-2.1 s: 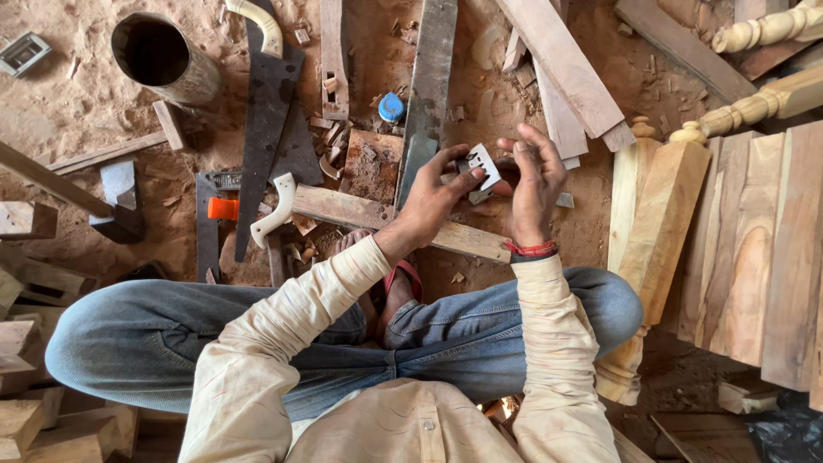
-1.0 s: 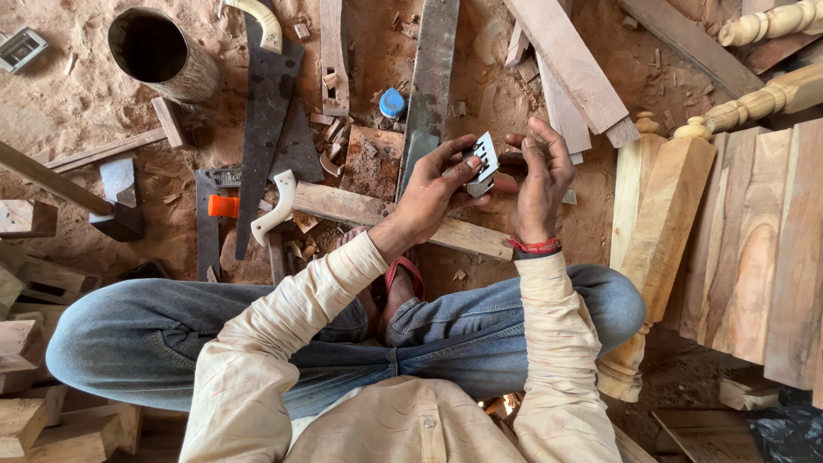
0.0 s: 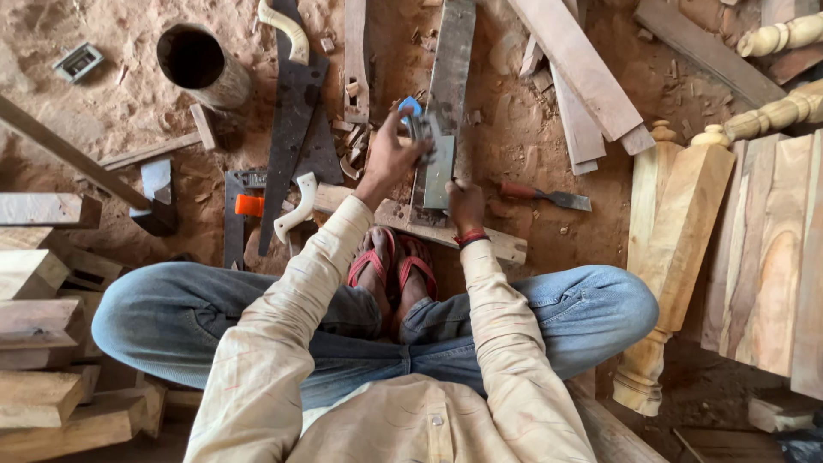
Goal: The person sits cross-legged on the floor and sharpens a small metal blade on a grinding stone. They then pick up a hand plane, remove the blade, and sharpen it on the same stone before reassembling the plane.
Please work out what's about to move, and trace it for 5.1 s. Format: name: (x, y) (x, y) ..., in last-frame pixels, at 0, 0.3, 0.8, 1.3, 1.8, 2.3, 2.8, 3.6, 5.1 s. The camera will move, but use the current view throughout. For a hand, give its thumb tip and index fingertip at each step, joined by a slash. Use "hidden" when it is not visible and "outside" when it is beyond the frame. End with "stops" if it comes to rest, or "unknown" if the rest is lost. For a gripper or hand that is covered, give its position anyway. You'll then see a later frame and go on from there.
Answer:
flat metal plane blade: (417, 129) (427, 165) (430, 177) (431, 204) (432, 209) (445, 199) (439, 209) (440, 170) (444, 169)
left hand: (431, 144)/(412, 109) (438, 179)/(429, 136) (435, 195)/(438, 140) (424, 216)/(439, 189) (419, 218)/(429, 198) (439, 199)/(445, 179) (432, 212)/(437, 192) (431, 173)/(440, 149) (436, 172)/(440, 151)
right hand: (446, 175)/(450, 181) (450, 188)/(451, 178) (453, 200)/(438, 167) (415, 234)/(430, 227) (413, 238)/(426, 225) (414, 237)/(434, 193) (407, 252)/(439, 205) (419, 207)/(433, 184) (421, 197)/(444, 161)

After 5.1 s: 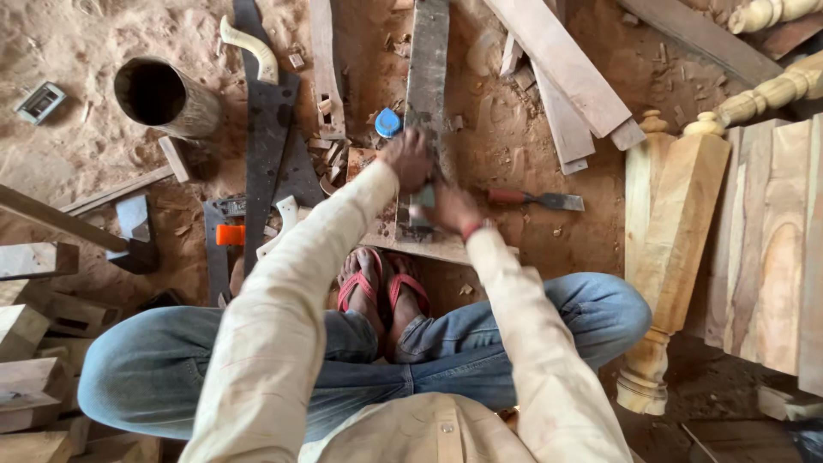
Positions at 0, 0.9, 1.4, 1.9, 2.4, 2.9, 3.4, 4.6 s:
flat metal plane blade: (430, 177) (432, 177) (431, 172) (432, 171) (431, 169) (432, 170) (432, 172) (426, 230)
left hand: (421, 182)/(425, 159) (420, 178)/(424, 155) (423, 183)/(422, 158) (427, 175)/(426, 160) (418, 173)/(429, 164) (427, 175)/(425, 153) (429, 167)/(426, 156) (419, 221)/(417, 204)
right hand: (409, 209)/(430, 169) (410, 221)/(432, 194) (413, 220)/(433, 174) (419, 205)/(431, 175) (417, 198)/(433, 184) (413, 203)/(437, 155) (410, 200)/(429, 163) (398, 262)/(425, 218)

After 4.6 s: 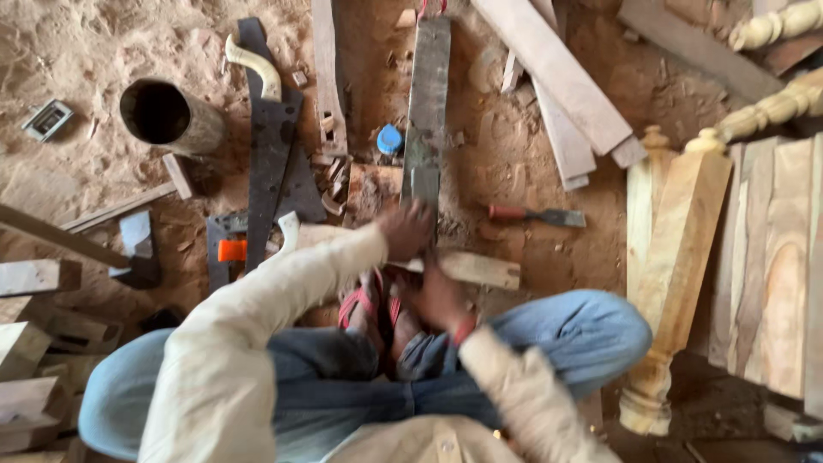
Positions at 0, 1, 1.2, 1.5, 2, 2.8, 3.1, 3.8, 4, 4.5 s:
flat metal plane blade: (428, 244) (425, 245) (430, 197) (425, 248) (425, 248) (429, 196) (421, 235) (426, 207) (422, 254) (420, 253)
left hand: (421, 236)/(419, 218) (417, 242)/(415, 222) (425, 201)/(432, 197) (418, 243)/(419, 224) (416, 242)/(419, 223) (425, 188)/(424, 176) (418, 224)/(419, 206) (422, 196)/(423, 180) (410, 258)/(411, 237) (413, 249)/(414, 229)
right hand: (400, 277)/(427, 233) (406, 297)/(428, 246) (410, 239)/(428, 195) (402, 297)/(430, 242) (396, 297)/(426, 243) (406, 231)/(421, 201) (396, 274)/(422, 221) (406, 241)/(427, 200) (386, 307)/(429, 255) (387, 294)/(427, 246)

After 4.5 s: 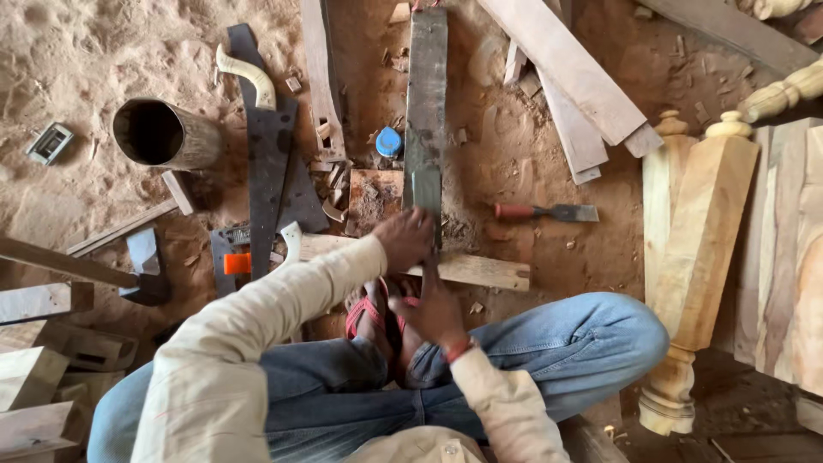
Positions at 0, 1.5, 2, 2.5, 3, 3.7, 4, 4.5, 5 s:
flat metal plane blade: (428, 255) (426, 245) (423, 238) (424, 231) (424, 228) (429, 200) (423, 238) (422, 231) (424, 238)
left hand: (420, 250)/(421, 230) (420, 242)/(422, 220) (416, 230)/(420, 208) (415, 217)/(428, 200) (416, 223)/(421, 212) (422, 191)/(427, 170) (418, 228)/(423, 207) stops
right hand: (395, 299)/(434, 248) (394, 274)/(435, 227) (399, 285)/(411, 232) (391, 259)/(421, 212) (400, 274)/(426, 219) (405, 235)/(419, 216) (407, 280)/(428, 236) (398, 267)/(429, 220) (399, 278)/(426, 226)

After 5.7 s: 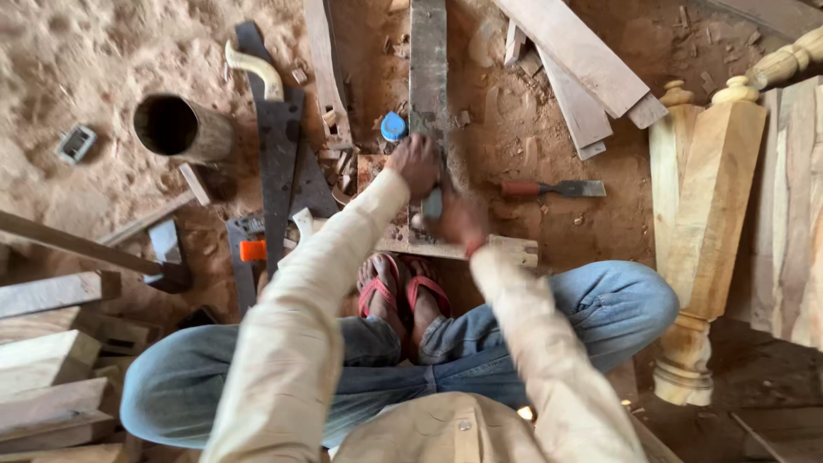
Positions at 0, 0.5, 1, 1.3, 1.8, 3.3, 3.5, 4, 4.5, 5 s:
flat metal plane blade: (436, 188) (435, 188) (438, 185) (434, 207) (431, 202) (435, 199) (442, 169) (433, 167) stops
left hand: (431, 180)/(431, 162) (429, 172)/(435, 151) (431, 178)/(433, 156) (428, 190)/(435, 167) (429, 185)/(430, 164) (433, 186)/(433, 166) (435, 160)/(428, 148) (440, 174)/(434, 156) (434, 171)/(432, 157) (433, 160)/(429, 152)
right hand: (418, 224)/(446, 174) (418, 219)/(443, 162) (421, 221)/(446, 191) (411, 236)/(437, 191) (413, 232)/(437, 186) (417, 238)/(438, 188) (435, 192)/(436, 155) (432, 180)/(436, 165) (438, 186)/(437, 169) (431, 174)/(434, 159)

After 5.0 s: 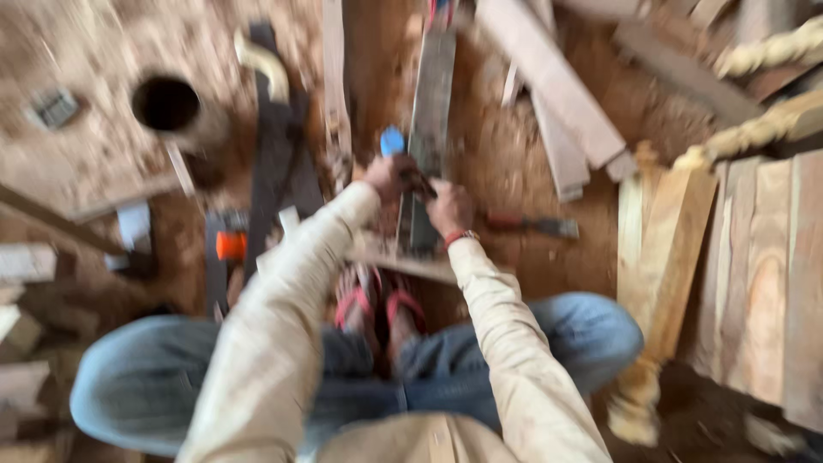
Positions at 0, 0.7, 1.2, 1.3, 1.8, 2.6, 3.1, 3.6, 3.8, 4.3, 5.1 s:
flat metal plane blade: (419, 184) (417, 237) (420, 234) (420, 233) (420, 234) (427, 200) (430, 200) (434, 204) (429, 223) (430, 226) (428, 214)
left hand: (425, 181)/(422, 172) (421, 230)/(419, 220) (420, 233)/(422, 226) (413, 236)/(420, 229) (412, 234)/(420, 228) (417, 201)/(418, 197) (427, 204)/(427, 198) (432, 202)/(439, 201) (434, 236)/(438, 229) (427, 221)/(439, 221) (429, 215)/(436, 197)
right hand: (422, 194)/(426, 180) (435, 246)/(427, 236) (440, 244)/(427, 227) (441, 249)/(427, 228) (442, 247)/(428, 223) (438, 206)/(432, 198) (453, 212)/(439, 193) (450, 201)/(450, 202) (447, 228)/(443, 221) (444, 228)/(440, 214) (453, 216)/(444, 199)

